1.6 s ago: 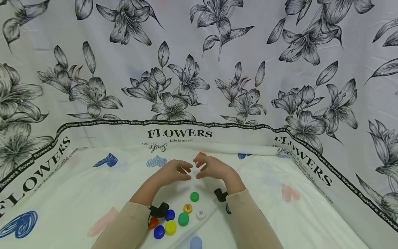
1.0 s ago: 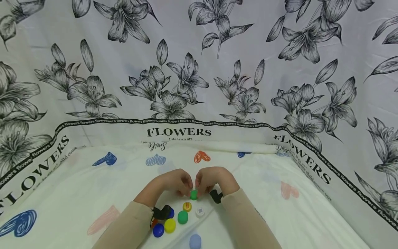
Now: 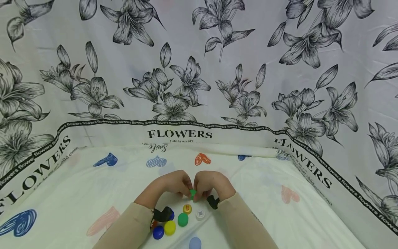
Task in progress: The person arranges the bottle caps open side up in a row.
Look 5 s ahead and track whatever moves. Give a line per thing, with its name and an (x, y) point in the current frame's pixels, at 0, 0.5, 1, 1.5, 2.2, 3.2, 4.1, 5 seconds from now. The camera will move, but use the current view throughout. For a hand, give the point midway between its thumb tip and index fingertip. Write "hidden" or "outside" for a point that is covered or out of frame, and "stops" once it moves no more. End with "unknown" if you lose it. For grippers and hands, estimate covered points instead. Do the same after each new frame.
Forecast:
small green bottle cap: (193, 194) (192, 184) (190, 176) (189, 173) (193, 171) (191, 175) stops
left hand: (186, 195) (186, 186) (184, 175) (184, 170) (185, 172) (183, 177) (180, 205) (181, 210)
right hand: (191, 198) (189, 188) (187, 177) (187, 173) (191, 171) (190, 174) (188, 206) (187, 212)

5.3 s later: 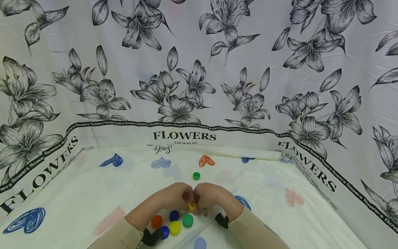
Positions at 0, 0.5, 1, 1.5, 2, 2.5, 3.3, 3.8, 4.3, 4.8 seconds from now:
golden printed bottle cap: (192, 205) (192, 193) (191, 183) (189, 176) stops
left hand: (185, 208) (186, 195) (184, 183) (182, 177) (183, 180) (183, 182) (182, 182) (186, 212) (183, 221) (183, 221)
right hand: (191, 210) (190, 197) (189, 185) (188, 177) (189, 178) (188, 179) (191, 178) (190, 214) (188, 223) (188, 220)

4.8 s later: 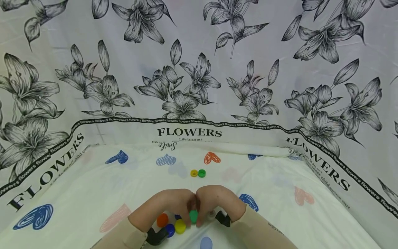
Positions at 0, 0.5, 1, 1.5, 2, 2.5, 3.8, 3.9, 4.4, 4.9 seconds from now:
large green bottle cap: (193, 216) (193, 213) (194, 189) (190, 174) (186, 169) (186, 171) stops
left hand: (188, 220) (187, 216) (186, 192) (184, 175) (179, 170) (178, 173) (177, 176) (176, 176) (173, 194) (173, 216)
right hand: (193, 219) (193, 218) (190, 195) (189, 175) (186, 170) (185, 172) (184, 174) (184, 175) (182, 200) (180, 218)

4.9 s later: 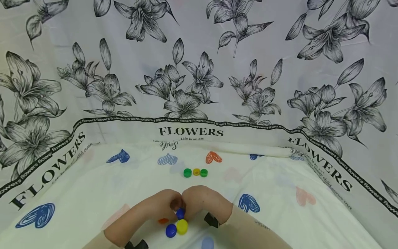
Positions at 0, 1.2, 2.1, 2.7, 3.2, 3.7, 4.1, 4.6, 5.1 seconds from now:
dark blue bottle cap: (180, 213) (181, 195) (181, 173) (179, 171) (180, 171) stops
left hand: (175, 216) (175, 201) (174, 174) (170, 171) (172, 172) (170, 173) (169, 173) (170, 169) (199, 200)
right hand: (182, 218) (179, 199) (180, 175) (178, 175) (178, 176) (174, 177) (173, 178) (186, 160) (213, 207)

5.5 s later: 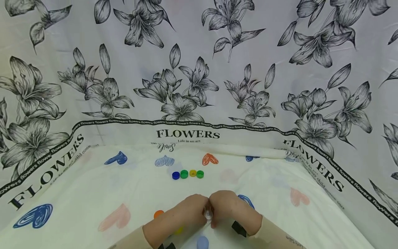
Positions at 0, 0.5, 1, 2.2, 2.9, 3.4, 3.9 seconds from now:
white bottle cap: (208, 215) (208, 214) (209, 195) (210, 174) stops
left hand: (203, 219) (202, 219) (205, 199) (202, 181) (200, 171) (174, 215) (173, 229)
right hand: (209, 222) (207, 220) (211, 203) (208, 174) (206, 172) (184, 215) (180, 231)

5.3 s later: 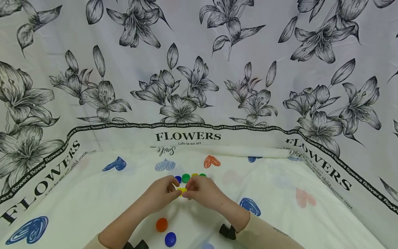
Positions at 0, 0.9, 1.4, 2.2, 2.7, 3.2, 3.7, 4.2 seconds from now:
orange bottle cap: (162, 225) (162, 225) (162, 225) (160, 226) (173, 222) (174, 222) (179, 205) (183, 190)
left hand: (176, 193) (168, 194) (168, 195) (155, 227) (167, 225) (169, 225) (171, 207) (174, 192)
right hand: (180, 195) (177, 194) (177, 195) (175, 222) (175, 222) (174, 224) (176, 208) (183, 192)

